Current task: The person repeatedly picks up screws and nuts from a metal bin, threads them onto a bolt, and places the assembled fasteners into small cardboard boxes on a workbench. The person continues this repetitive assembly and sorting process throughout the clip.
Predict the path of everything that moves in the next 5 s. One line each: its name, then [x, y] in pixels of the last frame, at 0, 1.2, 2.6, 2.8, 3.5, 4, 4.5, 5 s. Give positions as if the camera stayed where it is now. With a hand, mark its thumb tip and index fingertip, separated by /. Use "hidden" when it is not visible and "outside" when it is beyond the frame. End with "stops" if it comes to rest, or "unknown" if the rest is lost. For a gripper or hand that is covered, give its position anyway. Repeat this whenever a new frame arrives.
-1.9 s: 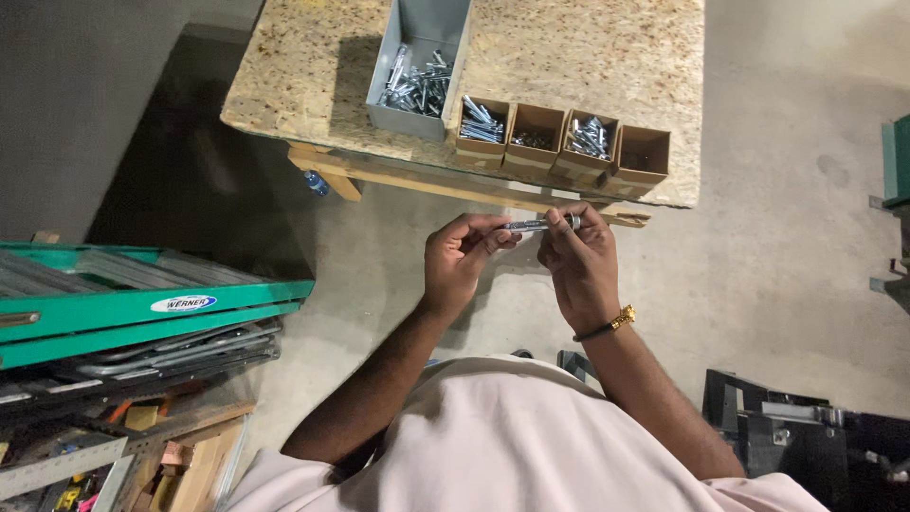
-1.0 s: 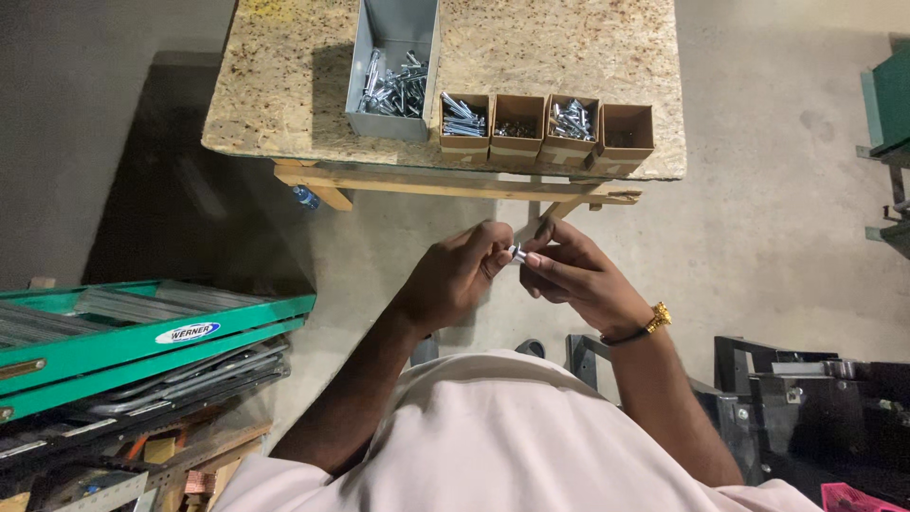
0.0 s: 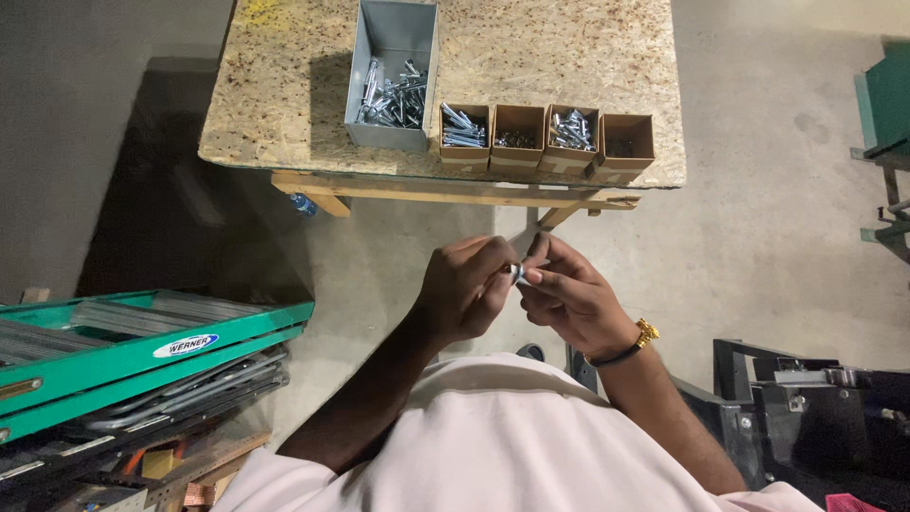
long silver bolt: [523, 274] hidden hidden hidden [618, 274] [656, 242] [684, 267] [715, 275]
small steel washer: [519, 273] hidden hidden hidden [602, 269] [655, 227] hidden hidden
silver metal sleeve: hidden hidden hidden hidden hidden hidden [684, 267] [715, 275]
left hand: [508, 273]/[511, 270] [505, 266]/[488, 291] [534, 280]/[525, 271] [534, 283]/[516, 279] [535, 140]/[522, 134] [649, 235]/[658, 228] [604, 144]/[603, 145] [642, 233]/[644, 242]
right hand: [532, 274]/[528, 267] [501, 301]/[491, 289] [530, 280]/[516, 272] [519, 293]/[513, 284] [611, 276]/[605, 256] [658, 235]/[650, 225] [691, 248]/[678, 230] [738, 258]/[730, 242]

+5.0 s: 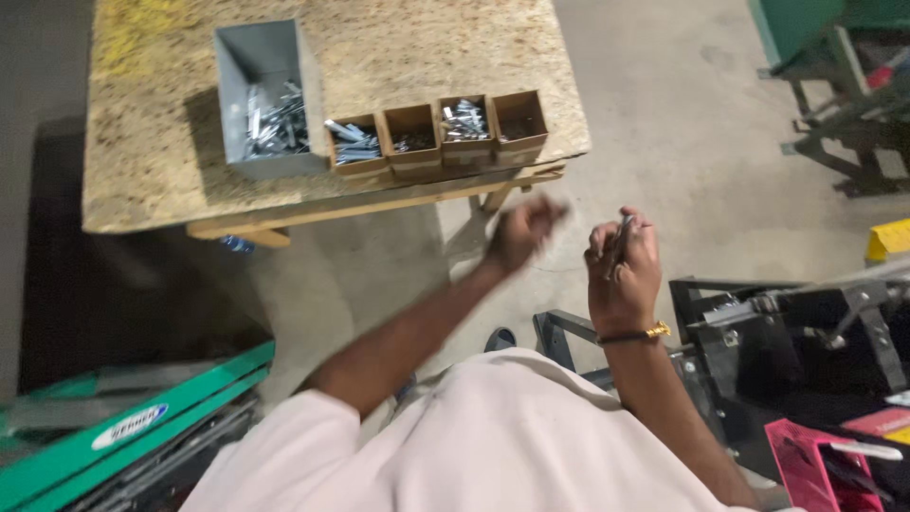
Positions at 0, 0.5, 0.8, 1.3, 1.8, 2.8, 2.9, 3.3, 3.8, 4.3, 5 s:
long silver bolt: [620, 245] [494, 247] [393, 196] [353, 140] hidden hidden hidden hidden hidden hidden hidden
silver metal sleeve: [620, 245] [547, 179] [525, 178] [503, 192] hidden hidden hidden hidden hidden hidden hidden
long silver bolt: hidden hidden hidden hidden hidden hidden hidden hidden hidden [286, 133] [374, 279]
left hand: [550, 215]/[555, 223] [479, 263]/[481, 270] [377, 208]/[381, 214] [356, 159]/[346, 145] [362, 211]/[356, 204] [309, 126]/[308, 131] [314, 126]/[314, 133] [316, 133]/[314, 144] [312, 143]/[311, 147] [279, 129]/[282, 128] [385, 327]/[363, 311]
right hand: [635, 224]/[627, 209] [539, 162]/[539, 161] [525, 161]/[536, 162] [492, 196]/[498, 186] [474, 115]/[466, 108] [379, 244]/[366, 226] [387, 251]/[375, 232] [442, 269]/[436, 253] [467, 279]/[461, 268] [437, 267]/[426, 262] [388, 261]/[362, 258]

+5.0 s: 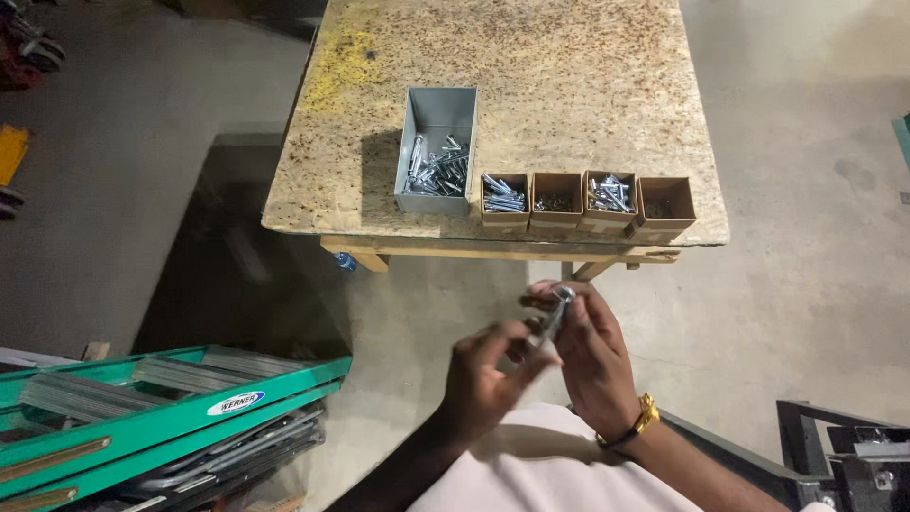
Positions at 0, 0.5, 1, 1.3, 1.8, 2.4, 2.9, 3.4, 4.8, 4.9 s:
long silver bolt: [555, 317] [558, 351] [565, 382] [557, 396] [545, 409] [525, 418] [527, 411] [564, 383] stops
small steel nut: [564, 293] [563, 334] [561, 382] [549, 395] [539, 410] [517, 419] [520, 413] [555, 383] [560, 391] [558, 383]
left hand: [557, 363]/[534, 344] [557, 362]/[561, 336] [551, 385]/[561, 366] [555, 415]/[538, 389] [560, 441]/[530, 396] [572, 414]/[531, 410] [554, 441]/[525, 395] [560, 397]/[560, 369] [548, 402]/[562, 375] [557, 395]/[559, 372]
right hand: [577, 304]/[547, 297] [564, 349]/[556, 334] [577, 375]/[563, 368] [566, 397]/[552, 390] [559, 405]/[543, 400] [546, 426]/[542, 426] [534, 405]/[535, 409] [572, 377]/[568, 389] [575, 378]/[553, 384] [574, 378]/[543, 377]

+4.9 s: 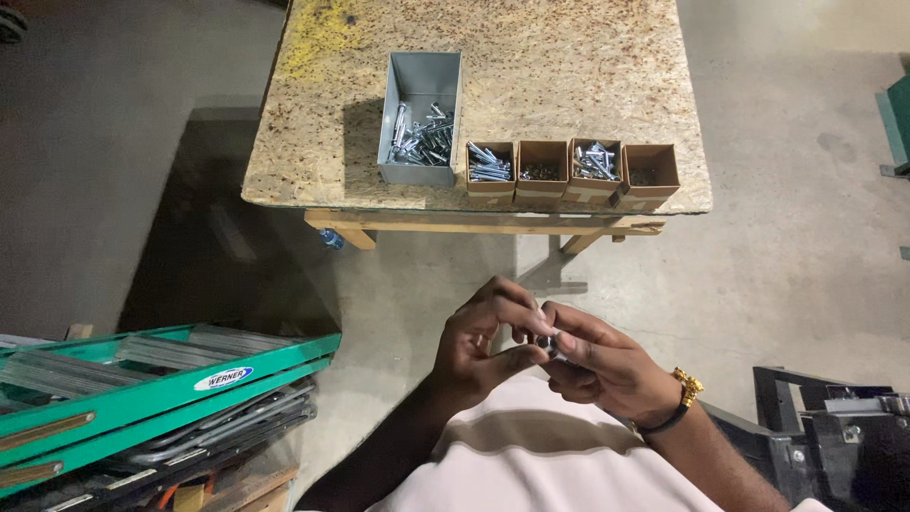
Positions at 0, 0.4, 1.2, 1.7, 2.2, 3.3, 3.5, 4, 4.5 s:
long silver bolt: [555, 347] [548, 341] hidden hidden hidden hidden [588, 252] [484, 154] hidden
small steel washer: [552, 346] hidden hidden [657, 253] [652, 165] hidden hidden hidden hidden
silver metal sleeve: hidden hidden hidden hidden hidden hidden [617, 231] [636, 198] hidden
left hand: [543, 354]/[545, 333] [558, 361]/[540, 329] [563, 312]/[547, 315] [552, 165]/[537, 167] [567, 240]/[565, 219] [577, 251]/[559, 259] [567, 260]/[557, 267] [491, 156]/[481, 156] [513, 194]/[509, 171]
right hand: [560, 340]/[529, 340] [553, 337]/[550, 345] [569, 318]/[559, 314] [664, 249]/[657, 253] [643, 160]/[657, 165] [607, 213]/[592, 224] [643, 208]/[629, 217] [624, 196]/[631, 180] [620, 147]/[614, 146]

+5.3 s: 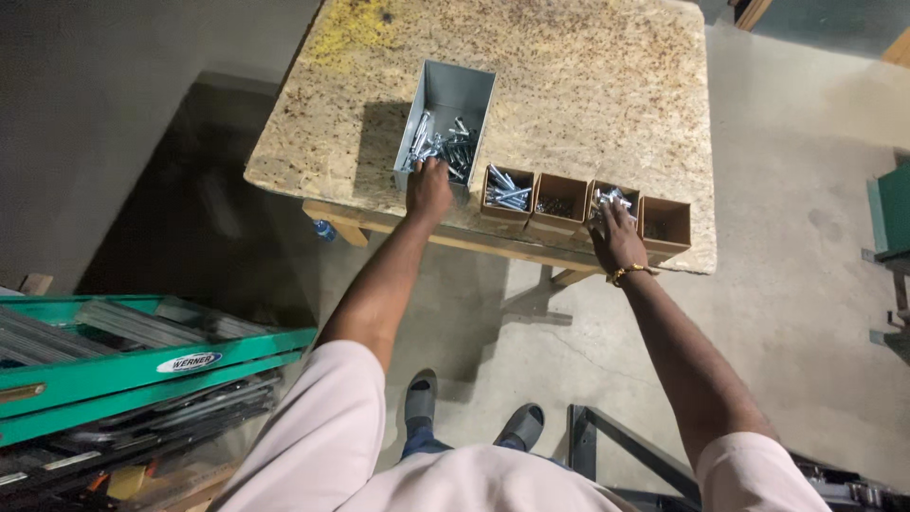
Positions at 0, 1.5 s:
left hand: [445, 178]/[444, 175] [467, 171]/[468, 173]
right hand: [588, 228]/[600, 202] [588, 267]/[573, 253]

